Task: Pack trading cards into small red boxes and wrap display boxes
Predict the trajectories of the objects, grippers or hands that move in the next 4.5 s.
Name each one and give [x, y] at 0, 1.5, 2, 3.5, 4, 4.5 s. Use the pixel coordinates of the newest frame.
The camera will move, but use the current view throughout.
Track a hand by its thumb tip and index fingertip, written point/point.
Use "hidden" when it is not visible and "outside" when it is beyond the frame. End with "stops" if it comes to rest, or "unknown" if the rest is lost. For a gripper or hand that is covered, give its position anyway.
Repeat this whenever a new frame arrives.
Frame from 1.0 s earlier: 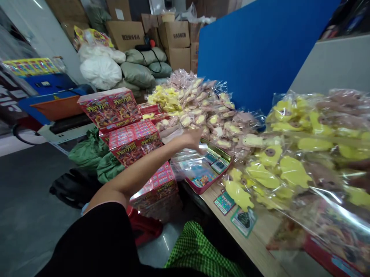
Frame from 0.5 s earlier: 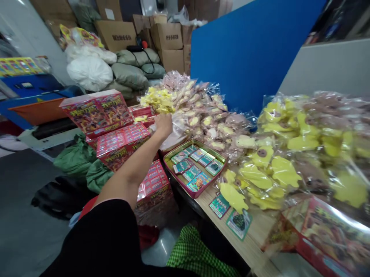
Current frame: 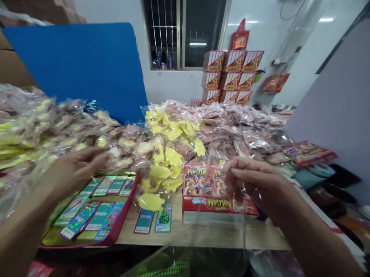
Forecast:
clear plastic wrapping film: [214, 212] [204, 209] [199, 205] hidden [287, 227] [237, 200]
left hand: [115, 152]/[117, 151] [205, 200]/[205, 202] [200, 198]/[202, 203] [285, 224]/[270, 194] [254, 207]/[253, 194] [213, 185]/[213, 186]
right hand: [228, 171]/[225, 176] [212, 195]/[214, 207] [203, 195]/[204, 204] unknown

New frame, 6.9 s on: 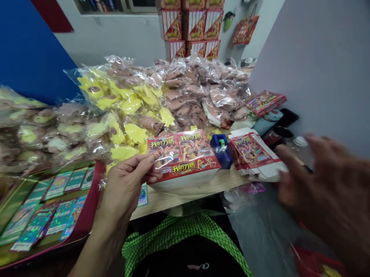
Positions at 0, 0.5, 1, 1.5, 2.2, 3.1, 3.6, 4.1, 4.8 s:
clear plastic wrapping film: [194, 169] [181, 171] [182, 169] [180, 174] [182, 175] [188, 174] [185, 176] [189, 176] [186, 173]
left hand: [159, 157]/[156, 161] [146, 162]/[143, 170] [150, 164]/[146, 172] [135, 182]/[139, 167] [144, 180]/[144, 165] [153, 173]/[142, 182] [155, 177]/[145, 181] stops
right hand: [274, 173]/[265, 155] [218, 163]/[215, 166] [231, 162]/[207, 155] [226, 169]/[207, 162] [219, 166]/[220, 171] [213, 159]/[220, 165] unknown

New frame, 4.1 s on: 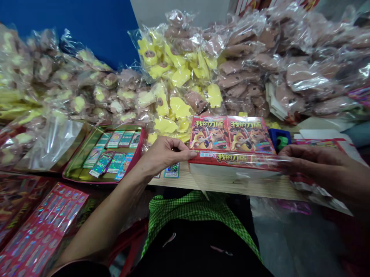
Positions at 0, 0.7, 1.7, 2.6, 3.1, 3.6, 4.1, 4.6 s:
clear plastic wrapping film: [238, 168] [236, 164] [239, 136] [232, 128] [231, 135] [234, 138] [235, 140] [234, 136]
left hand: [197, 157]/[187, 159] [199, 157]/[188, 160] [222, 105]/[215, 110] [210, 110]/[206, 110] [203, 121]/[200, 125] [199, 151]/[195, 158] [218, 148]/[200, 165] [203, 153]/[186, 166]
right hand: [276, 157]/[279, 166] [281, 160]/[287, 165] [292, 150]/[279, 138] [274, 124]/[266, 105] [257, 114]/[263, 114] [274, 131]/[270, 120] [266, 152]/[265, 137] [267, 150]/[261, 137]

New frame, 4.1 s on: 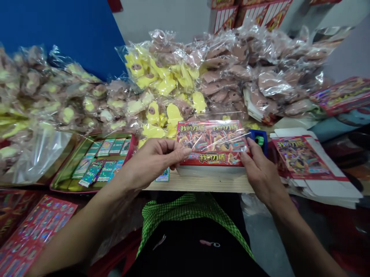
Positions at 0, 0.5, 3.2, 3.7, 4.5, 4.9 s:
left hand: [193, 149]/[179, 166] [183, 155]/[170, 168] [181, 159]/[172, 165] [182, 158]/[170, 165] [190, 159]/[174, 151] [194, 135]/[190, 135]
right hand: [241, 151]/[242, 137] [242, 149]/[238, 138] [250, 150]/[255, 155] [257, 148]/[258, 154] [248, 151]/[250, 144] [232, 133]/[234, 130]

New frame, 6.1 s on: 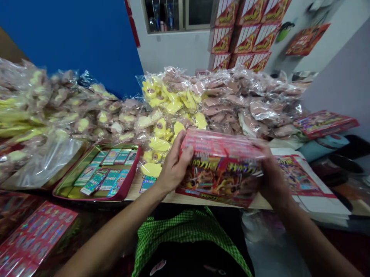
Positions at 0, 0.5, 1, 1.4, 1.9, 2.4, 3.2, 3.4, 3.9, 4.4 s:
clear plastic wrapping film: [221, 160] [215, 164] [213, 159] [214, 160] [211, 161] [219, 158] [215, 163] [224, 162] [219, 162] [219, 161]
stack of small red card boxes: [221, 169] [215, 170] [213, 168] [213, 168] [212, 166] [220, 172] [220, 165] stops
left hand: [192, 147]/[190, 136] [201, 161]/[194, 144] [196, 134]/[193, 140] [195, 133]/[192, 138] [196, 140]/[190, 140] [195, 143]/[193, 146] [195, 156]/[188, 158] [190, 153]/[185, 156] [188, 158]/[190, 163] [188, 157]/[190, 162]
right hand: [252, 154]/[241, 146] [237, 162]/[232, 151] [229, 135]/[236, 138] [226, 139]/[236, 141] [227, 138]/[232, 144] unknown

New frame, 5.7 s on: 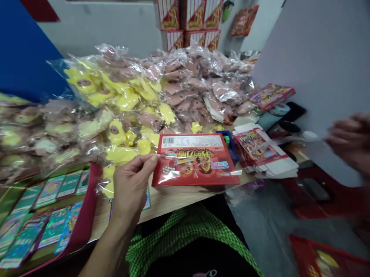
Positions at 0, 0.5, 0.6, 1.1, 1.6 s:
left hand: [159, 156]/[158, 156] [164, 161]/[157, 149] [163, 162]/[158, 153] [163, 154]/[162, 157] [153, 157]/[147, 150]

